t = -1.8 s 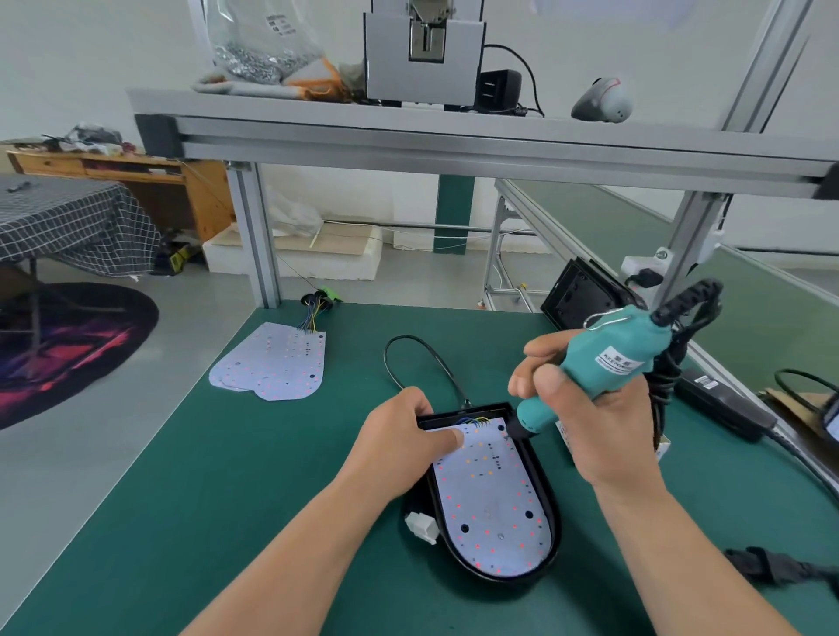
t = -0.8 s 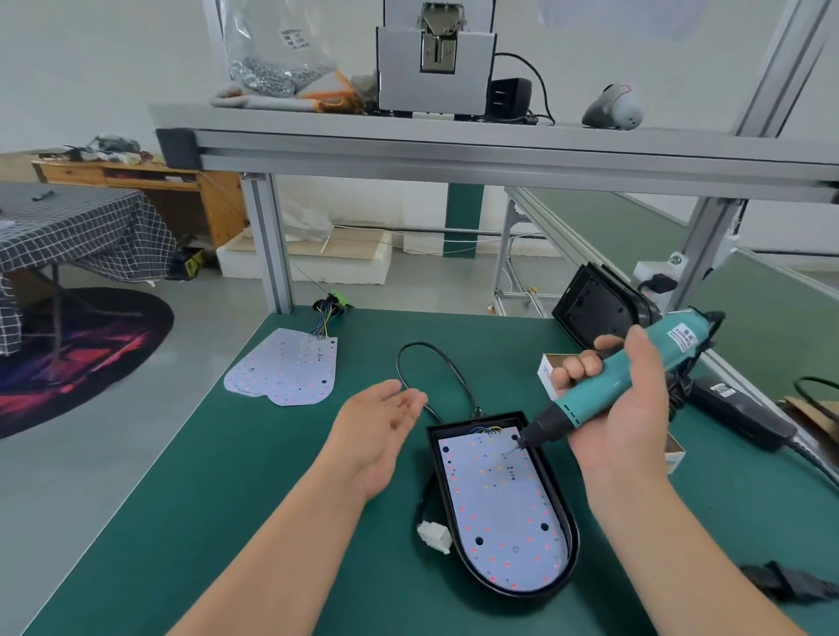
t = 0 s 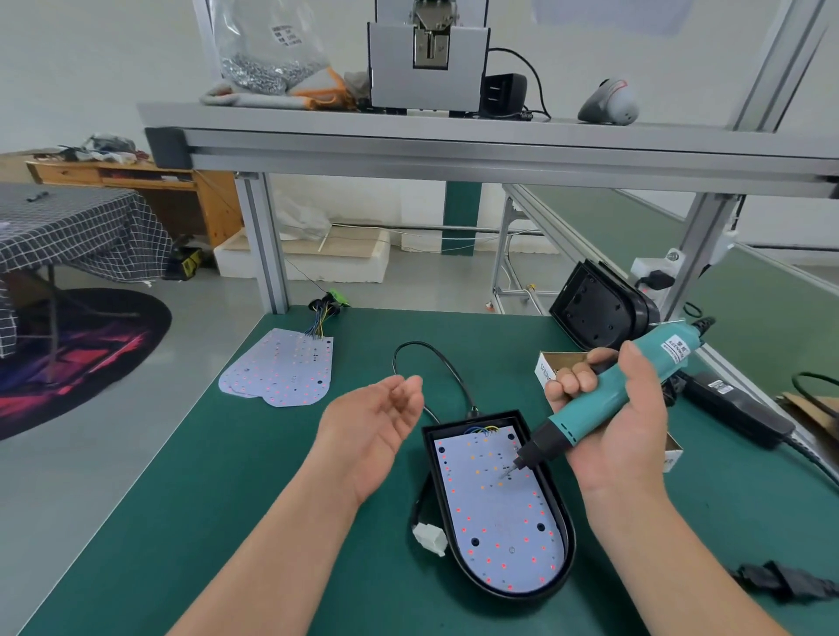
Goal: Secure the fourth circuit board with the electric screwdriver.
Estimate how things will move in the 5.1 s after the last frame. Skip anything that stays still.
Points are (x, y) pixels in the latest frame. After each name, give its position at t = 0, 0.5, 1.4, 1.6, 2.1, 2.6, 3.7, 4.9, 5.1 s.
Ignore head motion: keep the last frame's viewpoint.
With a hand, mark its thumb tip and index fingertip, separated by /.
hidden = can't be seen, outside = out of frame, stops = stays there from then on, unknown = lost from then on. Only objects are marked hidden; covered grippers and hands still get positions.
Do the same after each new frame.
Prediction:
teal electric screwdriver: (611, 391) (623, 381) (614, 379) (615, 379) (612, 375) (606, 386) (588, 377) (530, 374) (531, 376)
left hand: (392, 395)/(407, 384) (474, 423)/(461, 436) (496, 448)/(484, 450) (496, 447)/(486, 449) (496, 443)/(481, 447) (503, 452)/(490, 415) (431, 446)/(433, 446) stops
right hand: (615, 343)/(591, 361) (644, 333)/(608, 347) (610, 336)/(591, 346) (610, 337)/(593, 346) (603, 335)/(582, 343) (620, 340)/(592, 354) (570, 341)/(568, 343) (476, 369)/(482, 378) (474, 372)/(477, 374)

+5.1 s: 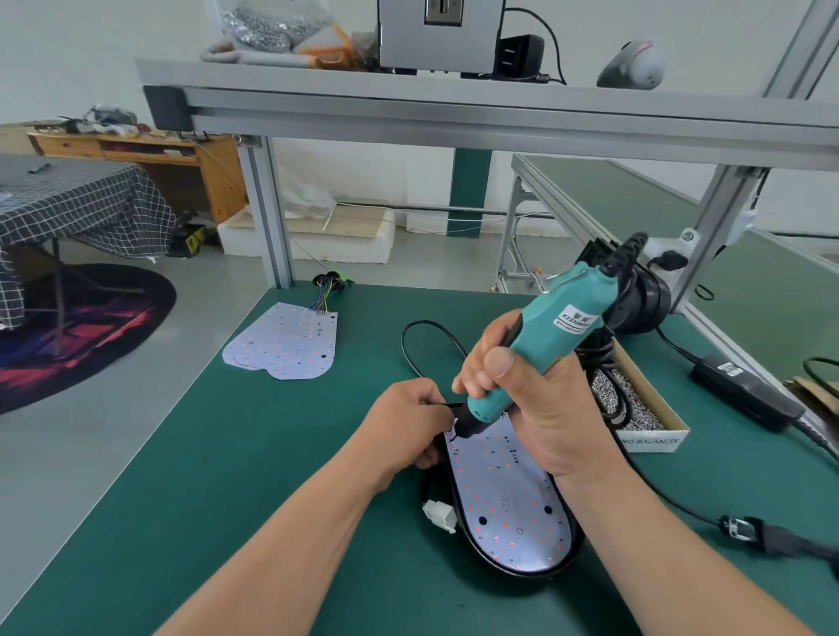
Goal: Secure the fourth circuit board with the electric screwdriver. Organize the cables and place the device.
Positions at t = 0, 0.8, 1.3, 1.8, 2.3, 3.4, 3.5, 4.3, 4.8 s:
teal electric screwdriver: (544, 341) (670, 388) (727, 422) (722, 402) (748, 423) stops
black casing with fitted circuit board and cable: (506, 489) (501, 472) (493, 461) (509, 414) (513, 456) (515, 485) stops
left hand: (441, 423)/(439, 423) (436, 411)/(440, 413) (438, 401)/(451, 397) (432, 403)/(450, 380) (429, 431)/(474, 400) (485, 387)/(506, 364) (486, 391)/(509, 381) (485, 432)/(507, 433) (482, 438)/(500, 437)
right hand: (482, 342)/(484, 346) (656, 337)/(643, 344) (699, 409)/(721, 417) (720, 425)/(719, 386) (565, 386)/(550, 372) (483, 346)/(469, 360) (485, 342)/(474, 362) (506, 338)/(490, 357) (503, 340)/(489, 360)

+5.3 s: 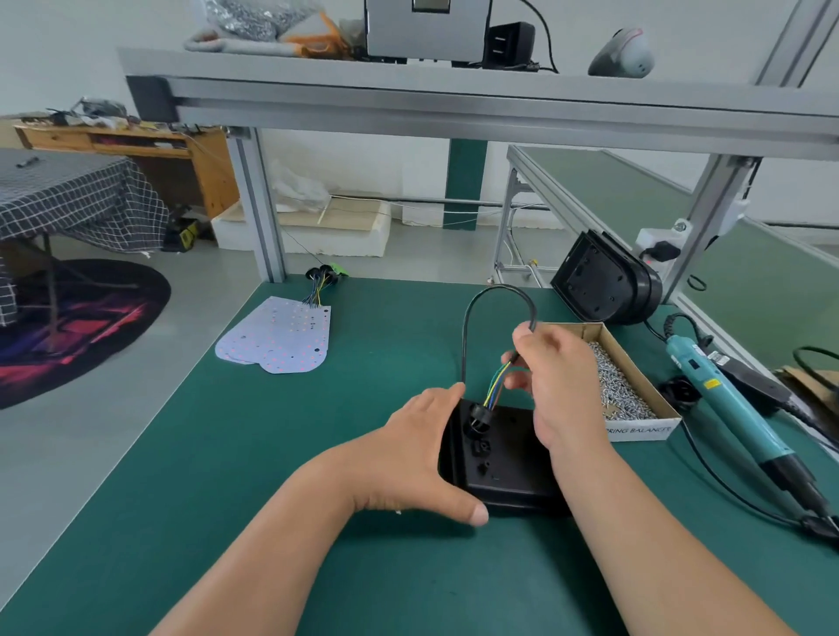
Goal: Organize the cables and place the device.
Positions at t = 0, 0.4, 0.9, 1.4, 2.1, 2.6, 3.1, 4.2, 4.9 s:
black casing with fitted circuit board and cable: (509, 459) (504, 434) (499, 423) (500, 427) (504, 430) (505, 437) (476, 395) (481, 381) (769, 304)
left hand: (484, 517)/(468, 380) (471, 452)/(450, 353) (462, 396)/(447, 350) (468, 386)/(458, 341) (471, 389)/(466, 350) (466, 390)/(477, 374) (437, 349)/(433, 337) (418, 342)/(462, 360) (413, 344)/(441, 367)
right hand: (519, 331)/(515, 330) (488, 379)/(467, 370) (484, 372)/(472, 351) (485, 366)/(469, 346) (484, 367)/(466, 352) (480, 372)/(454, 357) (469, 425)/(460, 336) (508, 353)/(500, 336) (808, 292)/(808, 279)

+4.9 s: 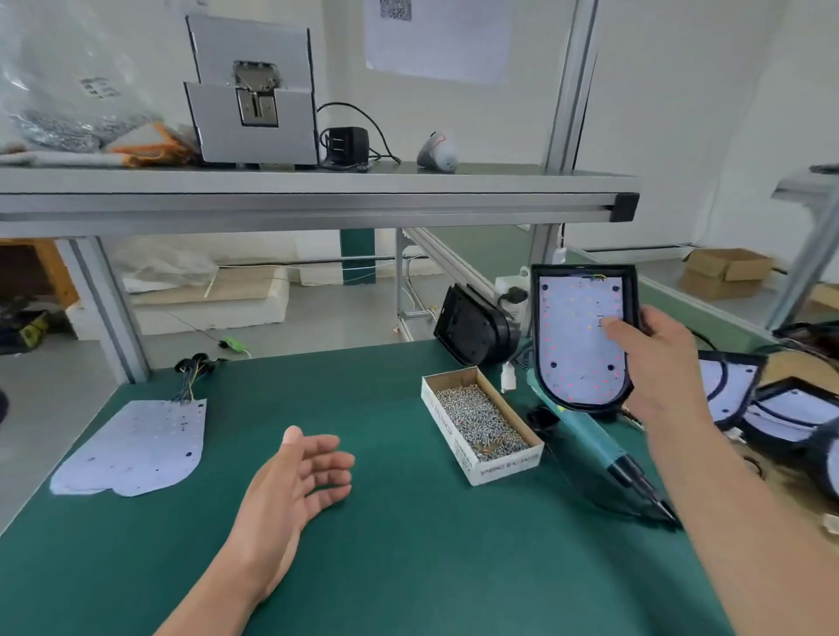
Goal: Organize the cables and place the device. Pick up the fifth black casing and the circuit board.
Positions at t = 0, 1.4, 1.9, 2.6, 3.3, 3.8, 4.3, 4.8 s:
black casing with fitted circuit board and cable: (583, 337) (753, 384) (731, 382) hidden hidden hidden hidden hidden
empty black plastic casing: (468, 327) (468, 327) (468, 327) (467, 325) (447, 318) (370, 399) (347, 477) (353, 474)
left hand: (291, 431)/(330, 445) (301, 437)/(341, 454) (303, 439)/(342, 454) (314, 435)/(350, 452) (307, 434)/(344, 453) (292, 424)/(307, 432) (169, 445)/(97, 476) (146, 467)/(101, 458)
right hand: (605, 324)/(602, 315) (774, 371)/outside (745, 361)/(760, 347) (502, 342)/(482, 343) (499, 350)/(483, 350) (394, 443)/(391, 434) (350, 562)/(362, 561) (349, 557)/(359, 559)

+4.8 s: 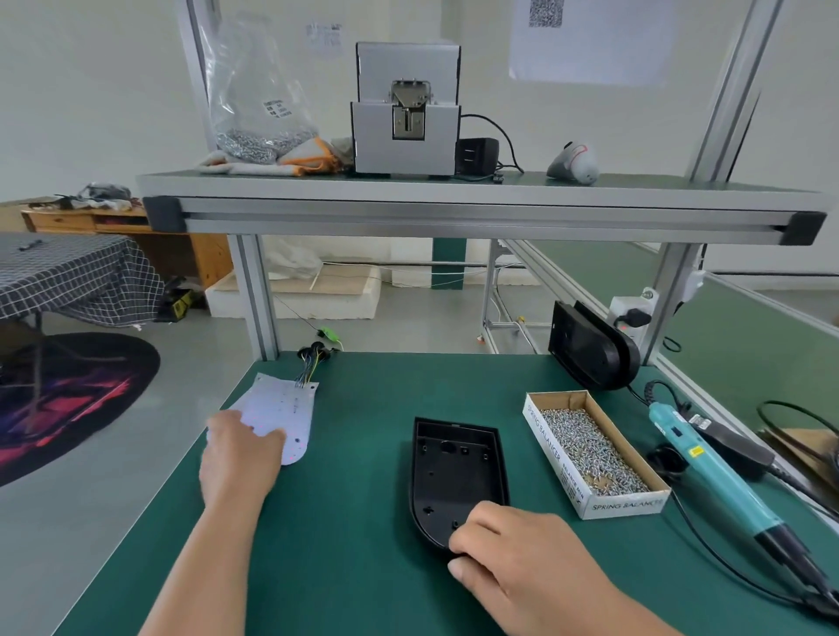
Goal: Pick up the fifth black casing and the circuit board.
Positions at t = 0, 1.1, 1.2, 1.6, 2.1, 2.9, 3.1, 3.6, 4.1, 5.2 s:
empty black plastic casing: (459, 480) (443, 498) stops
white LED circuit board with cable: (279, 414) (370, 436) (374, 441) (371, 402) (360, 432) (371, 444) (369, 433) (348, 401) (346, 394) (361, 393)
left hand: (274, 436)/(241, 422) (339, 457)/(362, 421) (346, 463)/(368, 431) (354, 428)/(368, 406) (332, 446)/(351, 422) (339, 450)/(349, 423) (337, 439)/(346, 413) (325, 419)/(331, 393) (324, 415)/(336, 392) (343, 409)/(353, 389)
right hand: (456, 562)/(464, 567) (426, 441)/(399, 418) (421, 432)/(406, 407) (435, 403)/(411, 417) (448, 421)/(430, 420) (312, 376)/(316, 379) (343, 350)/(345, 316) (459, 367)/(455, 364) (513, 388)/(504, 360) (500, 343)/(505, 359)

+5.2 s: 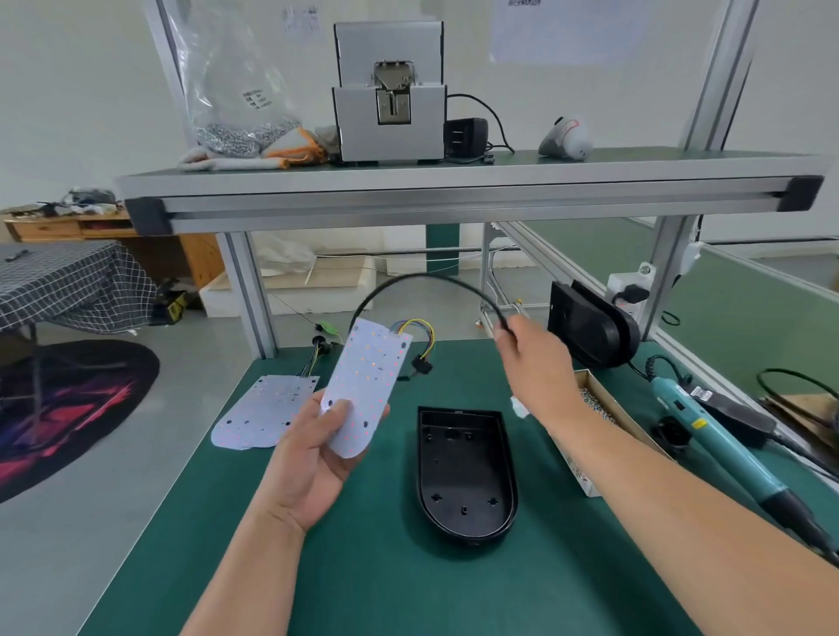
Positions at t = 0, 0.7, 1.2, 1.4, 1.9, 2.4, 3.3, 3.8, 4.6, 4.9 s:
empty black plastic casing: (465, 472) (465, 472) (465, 472) (465, 472) (465, 472) (465, 472) (462, 509) (463, 493) (428, 469) (466, 444)
white LED circuit board with cable: (363, 387) (378, 393) (391, 400) (391, 399) (400, 391) (427, 390) (451, 433) (452, 421) (457, 432) (483, 407)
left hand: (346, 404)/(354, 384) (363, 405)/(372, 399) (376, 412)/(383, 405) (378, 414)/(386, 404) (382, 407)/(390, 397) (412, 405)/(417, 395) (420, 417)/(428, 400) (415, 406)/(423, 416) (364, 382)/(416, 391) (378, 383)/(422, 429)
right hand: (500, 328)/(505, 344) (520, 385)/(517, 386) (540, 376)/(533, 380) (509, 390)/(511, 388) (479, 402)/(479, 394) (454, 435)/(449, 430) (478, 441)/(462, 420) (480, 435)/(477, 422) (479, 415)/(477, 420) (504, 391)/(503, 399)

